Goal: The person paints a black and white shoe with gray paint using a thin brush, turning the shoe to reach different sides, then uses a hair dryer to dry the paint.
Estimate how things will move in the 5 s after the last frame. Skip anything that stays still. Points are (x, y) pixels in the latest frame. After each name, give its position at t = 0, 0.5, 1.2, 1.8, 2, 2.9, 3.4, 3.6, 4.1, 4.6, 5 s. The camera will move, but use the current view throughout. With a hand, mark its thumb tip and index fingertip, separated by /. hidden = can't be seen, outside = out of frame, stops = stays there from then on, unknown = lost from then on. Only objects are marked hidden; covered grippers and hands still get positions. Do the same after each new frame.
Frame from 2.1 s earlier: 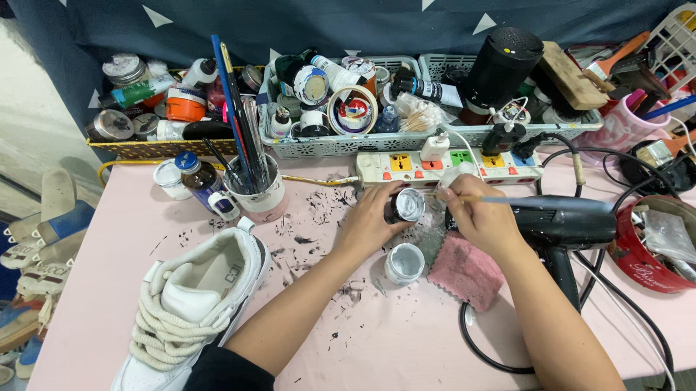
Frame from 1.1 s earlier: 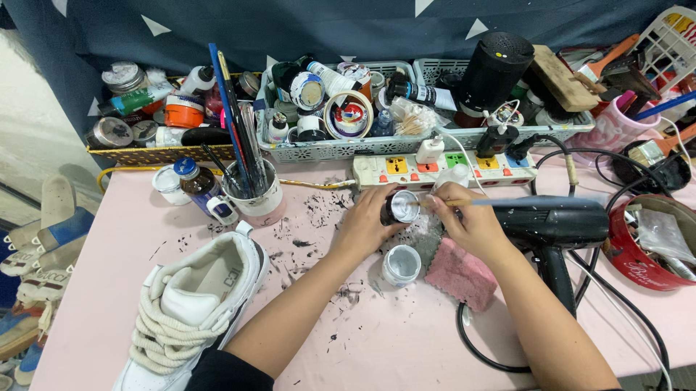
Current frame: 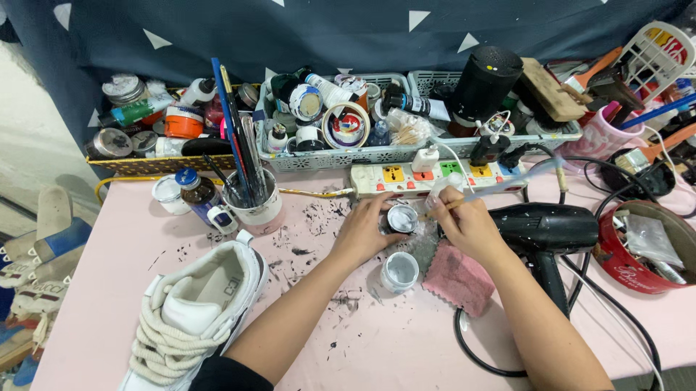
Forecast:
thin paintbrush with wood and blue handle: (487, 191) (479, 194) (482, 195) (497, 196) (511, 226) (553, 235) (541, 235) (528, 233) (533, 230) (551, 226) (528, 233)
black and white sneaker: (194, 316) (194, 316) (194, 316) (194, 316) (194, 316) (194, 316) (194, 316) (194, 316) (192, 311) (280, 308) (318, 277)
black jar lid with gray paint: (400, 219) (400, 215) (401, 218) (405, 219) (404, 213) (422, 221) stops
small open jar of gray paint: (399, 272) (399, 272) (399, 272) (399, 272) (399, 272) (403, 263) (394, 204) stops
left hand: (405, 241)/(390, 192) (405, 239)/(391, 190) (406, 240)/(389, 189) (407, 240)/(388, 190) (410, 235)/(387, 190) (397, 295)/(390, 247) (391, 239)/(366, 197) (388, 244)/(369, 199) (267, 284)/(239, 278) (275, 263)/(260, 275) (300, 222)/(302, 231)
right hand: (430, 204)/(438, 212) (431, 204)/(437, 210) (435, 204)/(440, 210) (442, 200)/(451, 210) (451, 216)/(455, 226) (501, 214)/(493, 222) (479, 220)/(472, 227) (476, 219)/(471, 226) (481, 218)/(473, 229) (497, 213)/(485, 225) (470, 221)/(467, 228)

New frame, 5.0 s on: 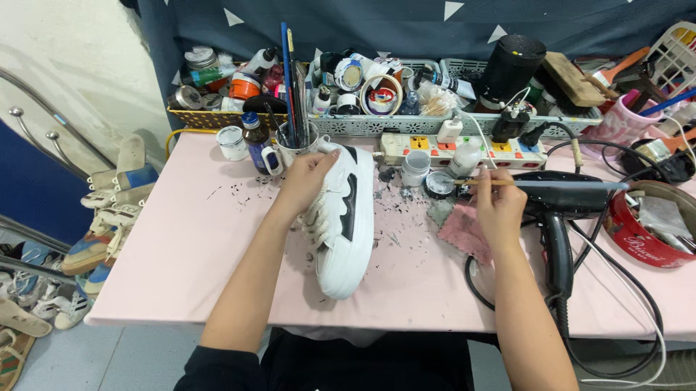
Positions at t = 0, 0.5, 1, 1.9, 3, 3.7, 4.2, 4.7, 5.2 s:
thin paintbrush with wood and blue handle: (533, 184) (552, 177) (540, 181) (481, 200) (446, 252) (441, 251) (483, 233) (475, 226) (462, 245)
left hand: (336, 155)/(336, 169) (349, 173)/(347, 161) (360, 166)/(364, 157) (357, 167)/(362, 163) stops
right hand: (481, 172)/(479, 180) (491, 164)/(497, 166) (504, 169)/(503, 178) (422, 207)/(432, 200) (407, 234)/(415, 232) (408, 232)/(420, 229) (425, 213)/(436, 211) (407, 223)/(417, 218) (398, 240)/(407, 234)

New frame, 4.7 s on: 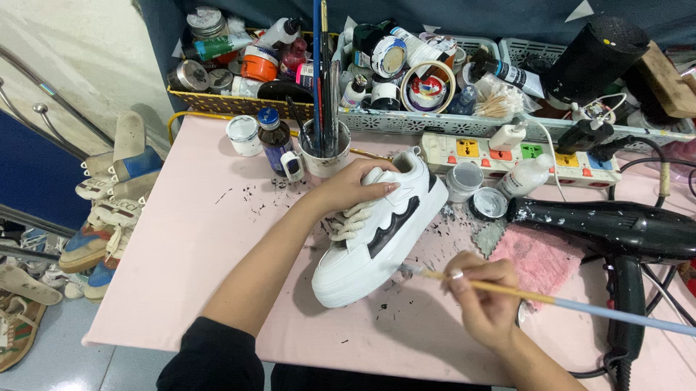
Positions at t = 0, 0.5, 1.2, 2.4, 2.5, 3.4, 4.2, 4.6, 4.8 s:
thin paintbrush with wood and blue handle: (549, 301) (530, 325) (505, 322) (556, 311) (500, 327) (574, 276) (576, 284) (586, 257) (576, 287)
left hand: (395, 191)/(398, 182) (395, 192)/(399, 183) (397, 193)/(399, 183) (398, 193)/(402, 183) (397, 192)/(401, 183) (385, 200)/(386, 162) (379, 207)/(381, 163) stops
right hand: (455, 277)/(470, 275) (443, 299)/(456, 295) (450, 289)/(468, 289) (474, 267)/(490, 270) (453, 287)/(469, 293) (474, 255)/(488, 254) (488, 236)/(505, 239) stops

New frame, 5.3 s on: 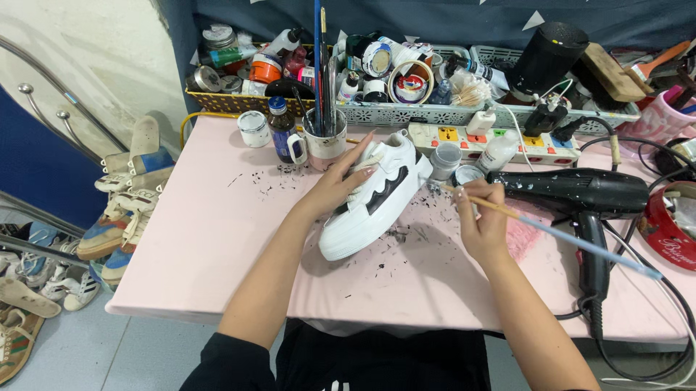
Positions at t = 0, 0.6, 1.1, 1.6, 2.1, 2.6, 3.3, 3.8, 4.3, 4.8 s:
thin paintbrush with wood and blue handle: (542, 226) (542, 219) (551, 219) (549, 217) (539, 235) (503, 280) (495, 281) (475, 313) (452, 332) (474, 323)
right hand: (461, 195)/(470, 195) (466, 190)/(478, 190) (469, 191)/(479, 191) (465, 198)/(473, 196) (464, 217)/(476, 217) (407, 258)/(417, 257) (408, 254)/(417, 255) (381, 274)/(391, 274) (396, 284)/(405, 283) (418, 270)/(427, 274)

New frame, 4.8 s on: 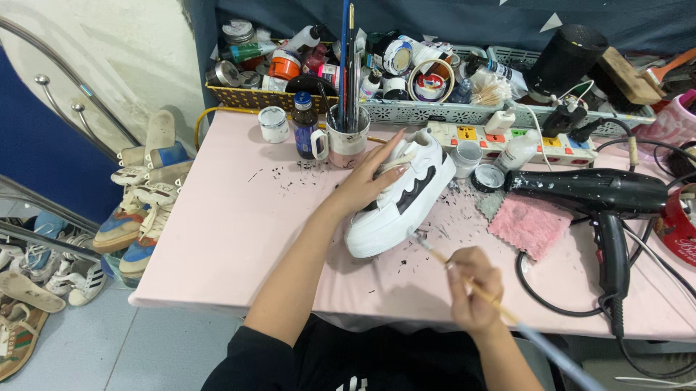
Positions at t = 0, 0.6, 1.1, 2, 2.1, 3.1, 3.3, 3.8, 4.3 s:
thin paintbrush with wood and blue handle: (509, 316) (532, 307) (565, 251) (580, 187) (588, 200) (585, 220) (567, 214) (565, 217) (573, 203)
right hand: (450, 264)/(461, 267) (464, 255)/(475, 256) (479, 231)/(485, 231) (500, 178)/(508, 177) (503, 175)/(512, 176) (497, 196)/(504, 195) (496, 184)/(504, 185) (498, 189)/(506, 191) (496, 190)/(503, 191)

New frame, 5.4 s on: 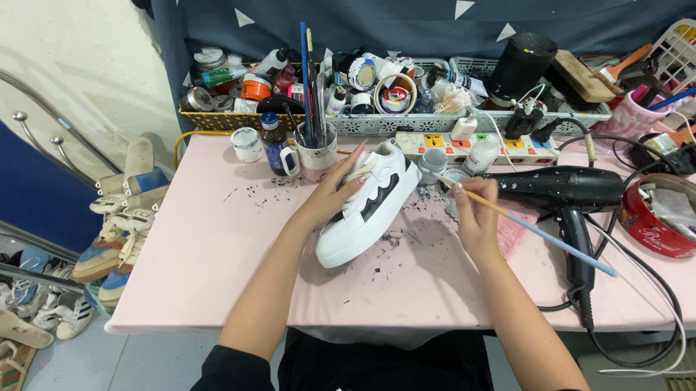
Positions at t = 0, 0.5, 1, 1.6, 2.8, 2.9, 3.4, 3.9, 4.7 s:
thin paintbrush with wood and blue handle: (517, 220) (510, 226) (535, 204) (530, 205) (537, 197) (541, 193) (521, 224) (502, 311) (506, 308)
right hand: (458, 191)/(465, 191) (450, 196)/(457, 198) (465, 181)/(471, 187) (465, 183)/(473, 192) (469, 174)/(475, 182) (468, 174)/(474, 182) (458, 194)/(465, 194) (412, 257)/(419, 257) (416, 256)/(424, 256)

